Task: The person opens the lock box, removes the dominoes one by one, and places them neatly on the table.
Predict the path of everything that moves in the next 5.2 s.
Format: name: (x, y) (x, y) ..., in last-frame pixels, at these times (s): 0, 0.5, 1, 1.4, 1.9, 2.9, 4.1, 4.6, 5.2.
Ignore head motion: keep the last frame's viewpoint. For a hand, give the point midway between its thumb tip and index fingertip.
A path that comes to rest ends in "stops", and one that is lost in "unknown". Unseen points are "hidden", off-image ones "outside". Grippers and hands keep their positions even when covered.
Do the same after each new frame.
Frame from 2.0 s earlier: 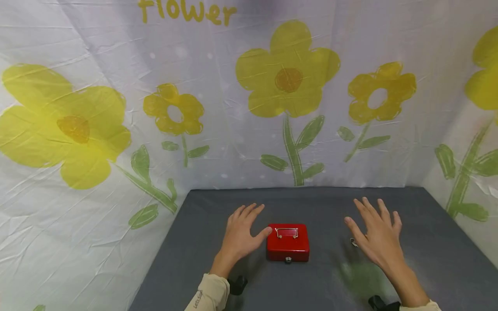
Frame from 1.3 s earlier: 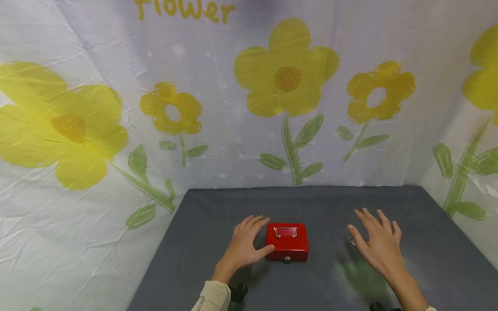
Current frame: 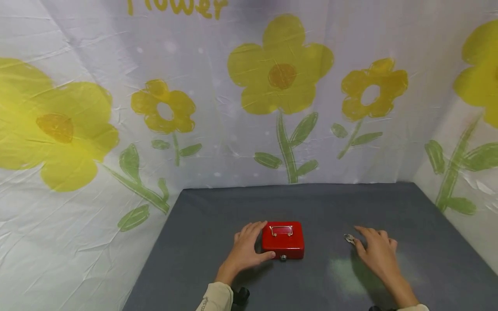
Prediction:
small silver keys on a ring: (350, 238) (350, 238) (350, 236) (347, 239) (346, 240) (341, 243) (330, 253) (328, 255) (318, 255)
right hand: (348, 233) (349, 238) (346, 237) (344, 241) (344, 245) (338, 243) (325, 252) (321, 242) (311, 252)

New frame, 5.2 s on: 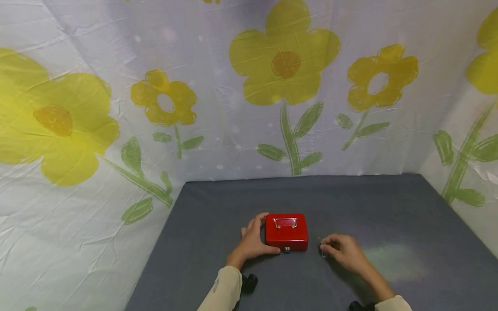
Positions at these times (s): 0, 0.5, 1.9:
small silver keys on a ring: (322, 249) (308, 250) (291, 249)
right hand: (315, 245) (302, 250) (288, 256)

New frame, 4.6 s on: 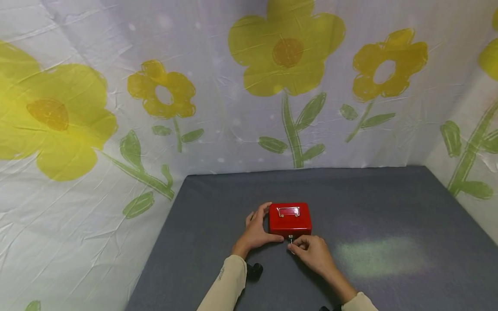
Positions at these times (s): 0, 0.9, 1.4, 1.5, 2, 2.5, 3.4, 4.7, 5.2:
right hand: (285, 248) (286, 245) (286, 243) (286, 243) (290, 243) (307, 233) (296, 218) stops

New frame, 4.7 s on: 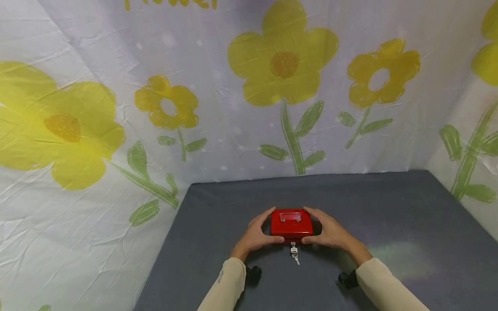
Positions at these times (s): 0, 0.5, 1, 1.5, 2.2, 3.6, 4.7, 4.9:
left hand: (275, 221) (274, 220) (275, 221) (275, 218) (273, 212) (267, 202) stops
right hand: (298, 223) (297, 224) (297, 224) (297, 219) (298, 213) (303, 199) stops

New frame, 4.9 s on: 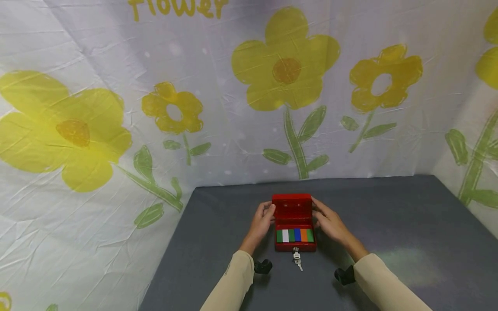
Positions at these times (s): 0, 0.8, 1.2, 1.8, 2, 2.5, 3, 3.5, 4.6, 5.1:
left hand: (269, 204) (267, 212) (273, 228) (275, 231) stops
right hand: (307, 203) (309, 203) (310, 207) (306, 221) (304, 222) (297, 225) (286, 228) (276, 233) (273, 236) (273, 236)

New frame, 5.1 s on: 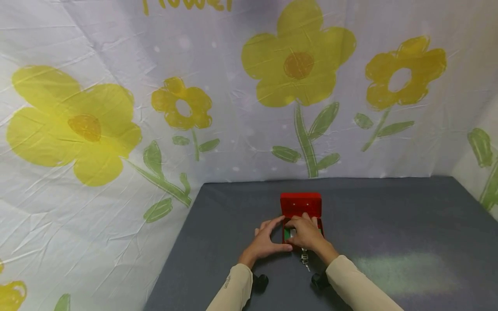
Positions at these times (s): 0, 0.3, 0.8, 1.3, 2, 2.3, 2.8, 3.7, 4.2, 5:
green domino: (287, 234) (288, 234) (288, 233) (289, 231) (291, 232) (294, 231) (305, 229) (337, 233) (340, 235) hidden
right hand: (280, 235) (280, 233) (281, 232) (282, 231) (283, 230) (287, 230) (298, 228) (329, 232) (331, 234) (311, 227)

